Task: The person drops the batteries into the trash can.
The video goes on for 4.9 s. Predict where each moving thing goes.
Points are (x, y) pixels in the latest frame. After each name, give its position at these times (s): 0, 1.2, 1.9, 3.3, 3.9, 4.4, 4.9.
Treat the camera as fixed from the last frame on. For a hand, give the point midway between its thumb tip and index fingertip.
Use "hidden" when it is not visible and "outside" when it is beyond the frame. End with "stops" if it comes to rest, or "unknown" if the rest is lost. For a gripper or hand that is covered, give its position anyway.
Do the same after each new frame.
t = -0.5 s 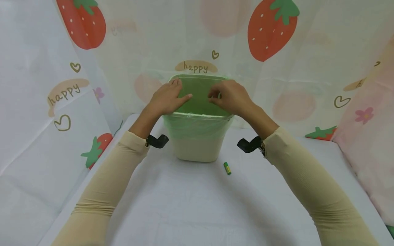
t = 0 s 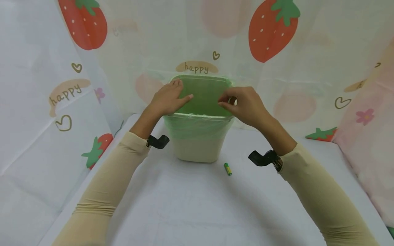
green and yellow battery: (228, 169) (228, 169) (228, 169) (228, 169) (226, 173) stops
right hand: (215, 106) (225, 134) (224, 156) (224, 168) (224, 171) stops

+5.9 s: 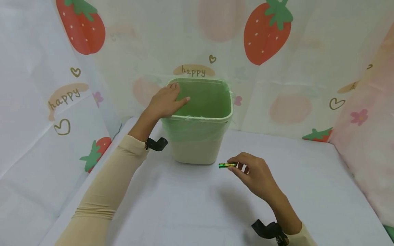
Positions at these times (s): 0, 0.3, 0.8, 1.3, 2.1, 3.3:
green and yellow battery: (227, 165) (228, 159) (226, 145) (223, 123) (217, 99) hidden
right hand: (223, 164) (225, 159) (223, 146) (219, 126) (213, 104) unknown

